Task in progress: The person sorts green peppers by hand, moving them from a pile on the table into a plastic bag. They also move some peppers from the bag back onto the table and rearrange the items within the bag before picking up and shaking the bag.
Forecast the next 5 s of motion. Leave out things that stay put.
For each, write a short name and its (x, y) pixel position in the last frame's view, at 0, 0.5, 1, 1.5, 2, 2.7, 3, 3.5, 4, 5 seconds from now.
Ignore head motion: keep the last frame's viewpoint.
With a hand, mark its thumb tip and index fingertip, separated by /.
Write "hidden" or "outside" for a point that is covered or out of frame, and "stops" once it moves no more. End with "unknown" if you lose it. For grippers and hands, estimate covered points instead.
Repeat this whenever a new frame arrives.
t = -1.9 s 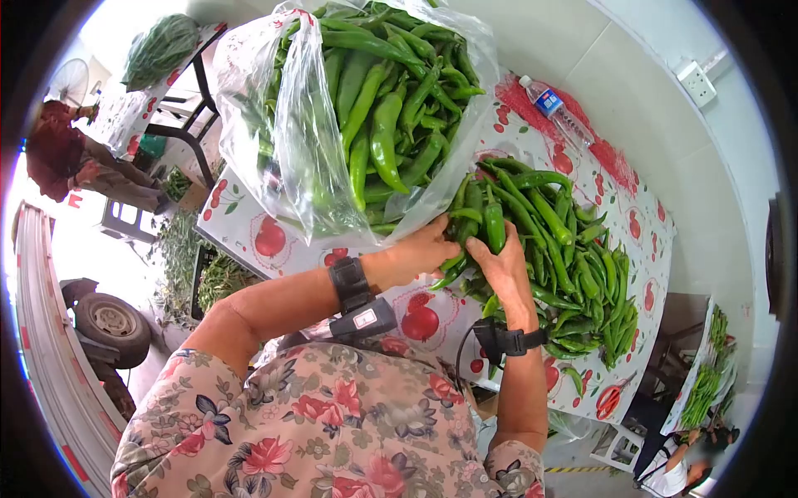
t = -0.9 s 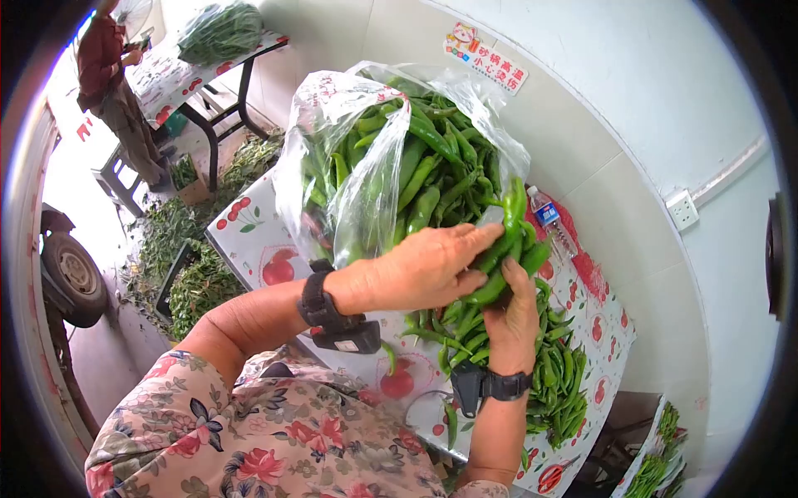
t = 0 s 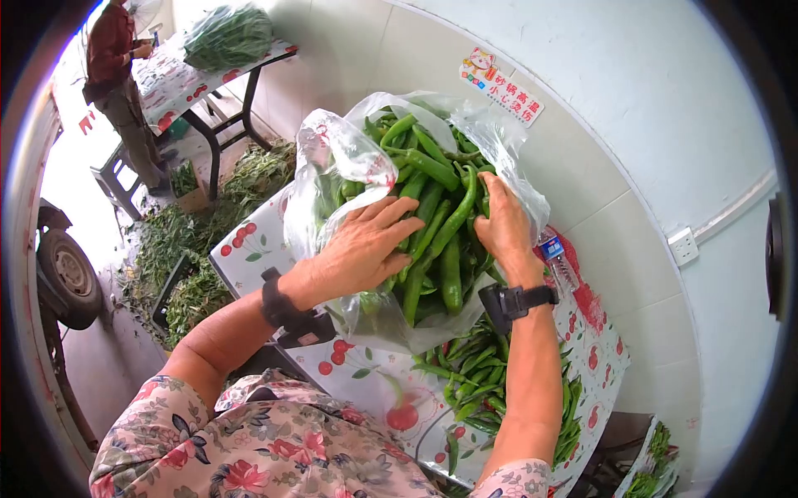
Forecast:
handful of green peppers: hidden hidden hidden hidden hidden (500, 317) (551, 306) (518, 248) (439, 212) (438, 231)
left hand: (400, 259)/(419, 222) (399, 265)/(419, 226) (405, 261)/(422, 223) (404, 258)/(423, 226) (408, 258)/(423, 226) (402, 259)/(418, 227) (402, 260)/(419, 227) (348, 248)/(358, 210) (407, 291)/(429, 245) (406, 273)/(434, 243)
right hand: (486, 214)/(487, 174) (505, 157)/(509, 128) (493, 152)/(505, 128) (548, 271)/(553, 258) (478, 348)/(485, 317) (489, 341)/(501, 322) (536, 321)/(545, 313) (535, 201)/(522, 192) (449, 227)/(462, 195) (435, 350)/(460, 309)

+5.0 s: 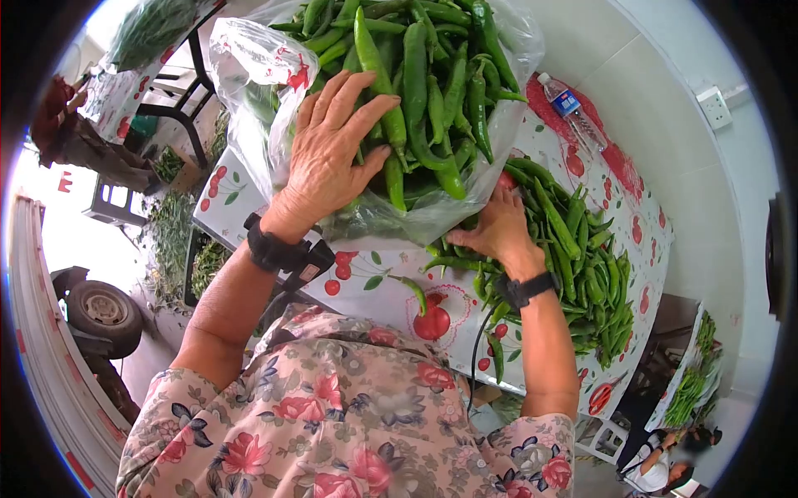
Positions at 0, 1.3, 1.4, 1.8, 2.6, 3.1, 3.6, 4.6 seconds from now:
handful of green peppers: hidden (507, 184) (513, 185) (563, 193) (370, 38) hidden hidden hidden
left hand: (375, 150)/(393, 100) (375, 149)/(392, 100) (374, 151)/(392, 99) (376, 151)/(392, 100) (369, 156)/(353, 81) (370, 145)/(373, 94) (371, 144)/(382, 96) (370, 144)/(387, 96)
right hand: (451, 238)/(470, 183) (487, 211)/(505, 183) (497, 209)/(512, 180) (541, 202)/(553, 182) (381, 25)/outside (513, 157)/(509, 144) (426, 247)/(433, 213) (449, 235)/(440, 201)

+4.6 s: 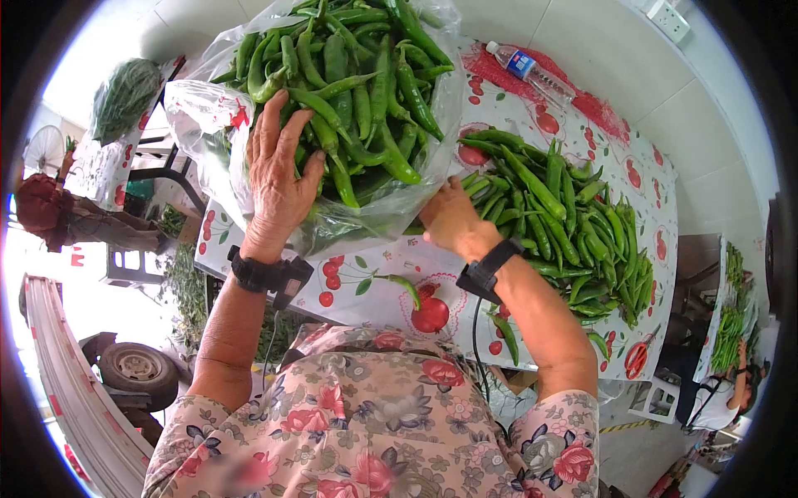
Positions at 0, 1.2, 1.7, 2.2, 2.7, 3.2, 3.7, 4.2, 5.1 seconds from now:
handful of green peppers: (446, 199) (515, 171) (240, 132) hidden hidden hidden hidden hidden hidden
small dark green pepper: (507, 337) (507, 337) (507, 337) (507, 337) (507, 337) (522, 312) (596, 341) (590, 322) hidden
left hand: (311, 156)/(307, 110) (238, 229)/(239, 211) (236, 258)/(232, 256) (244, 206)/(242, 201) (305, 197)/(311, 180) (308, 205)/(316, 186) (316, 206)/(325, 186) (319, 206)/(327, 188) (318, 205)/(336, 189)
right hand: (428, 224)/(411, 193) (492, 205)/(495, 175) (255, 117)/(275, 88) (489, 127)/(474, 113) (523, 316)/(529, 301) (521, 317)/(527, 303) (604, 350)/(617, 339) (586, 330)/(600, 312) (576, 330)/(583, 318)

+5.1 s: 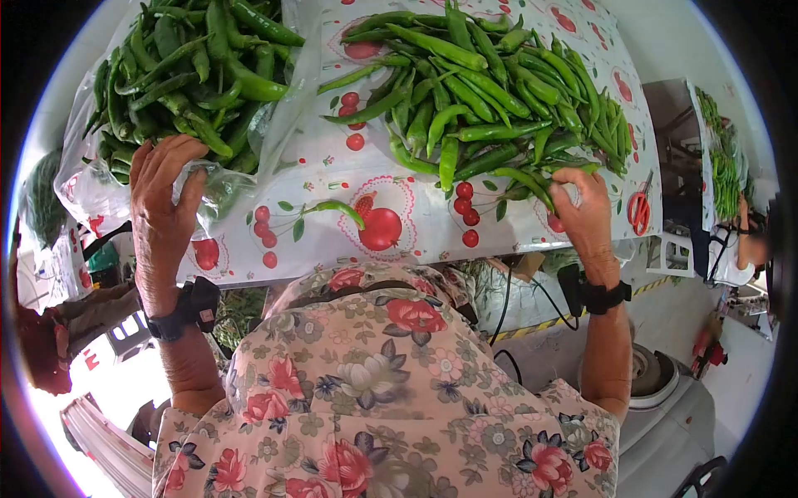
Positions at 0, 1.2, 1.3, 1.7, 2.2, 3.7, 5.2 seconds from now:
handful of green peppers: hidden hidden hidden hidden hidden (522, 129) (536, 167)
left hand: (190, 172)/(196, 147) (188, 178)/(185, 152) (192, 177)/(188, 152) (196, 175)/(194, 150) (197, 174)/(195, 149) (198, 199)/(191, 167) (188, 211)/(180, 181)
right hand: (555, 190)/(559, 174) (497, 366)/(490, 359) (496, 370)/(489, 364) (489, 374)/(481, 368) (478, 372)/(471, 364) (526, 143)/(531, 121) (541, 188)/(553, 158)

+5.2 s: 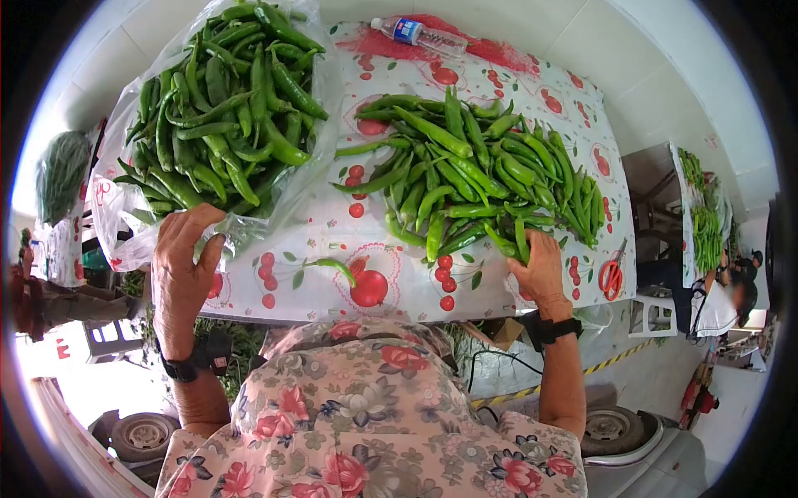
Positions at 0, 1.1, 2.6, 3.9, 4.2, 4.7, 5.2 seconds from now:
clear plastic bag of green peppers: (224, 127) (224, 127) (189, 138) (198, 154) (222, 146) stops
handful of green peppers: (510, 242) (492, 256) (451, 179) hidden hidden hidden hidden
left hand: (217, 241)/(216, 215) (308, 279)/(318, 257) (150, 234)/(139, 205) (129, 211)/(124, 200) (177, 167)/(166, 140) stops
right hand: (513, 261)/(525, 234) (489, 270)/(501, 246) (434, 201)/(450, 151) (419, 158)/(413, 149) (448, 245)/(451, 225) (399, 228)/(400, 203) (466, 198)/(474, 174)

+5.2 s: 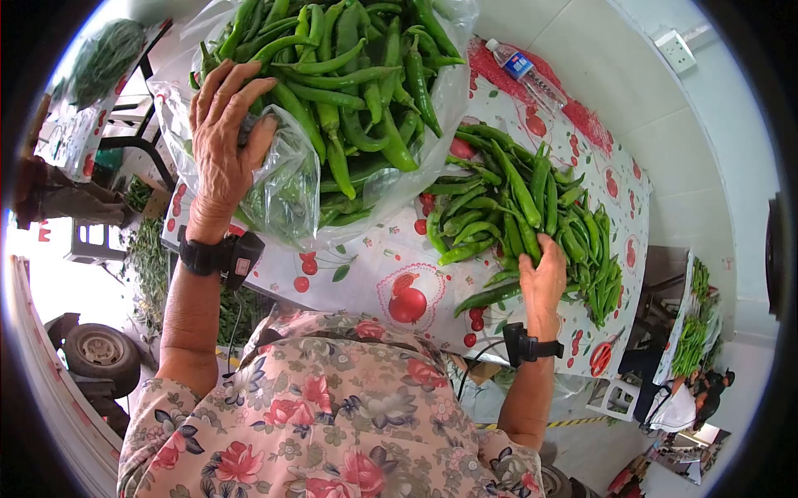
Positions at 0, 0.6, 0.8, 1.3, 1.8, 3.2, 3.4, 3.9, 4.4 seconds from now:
clear plastic bag of green peppers: (322, 110) (322, 110) (322, 110) (322, 110) (322, 110) (302, 81) (295, 80) (268, 83) (250, 96)
handful of green peppers: (526, 239) (517, 240) (513, 238) (537, 227) (499, 282) (492, 286) (494, 286) stops
left hand: (272, 114)/(271, 78) (275, 112)/(272, 77) (274, 113)/(270, 77) (272, 113)/(271, 78) (273, 113)/(272, 78) (236, 157)/(231, 133) (206, 165)/(198, 155) (156, 190)/(169, 190) (100, 200)/(119, 189)
right hand: (526, 255)/(541, 237) (514, 262)/(530, 240) (504, 264)/(527, 235) (519, 248)/(528, 239) (509, 303)/(519, 266) (497, 306)/(504, 269) (496, 307)/(507, 269) (500, 309)/(513, 268) (502, 312)/(516, 273)

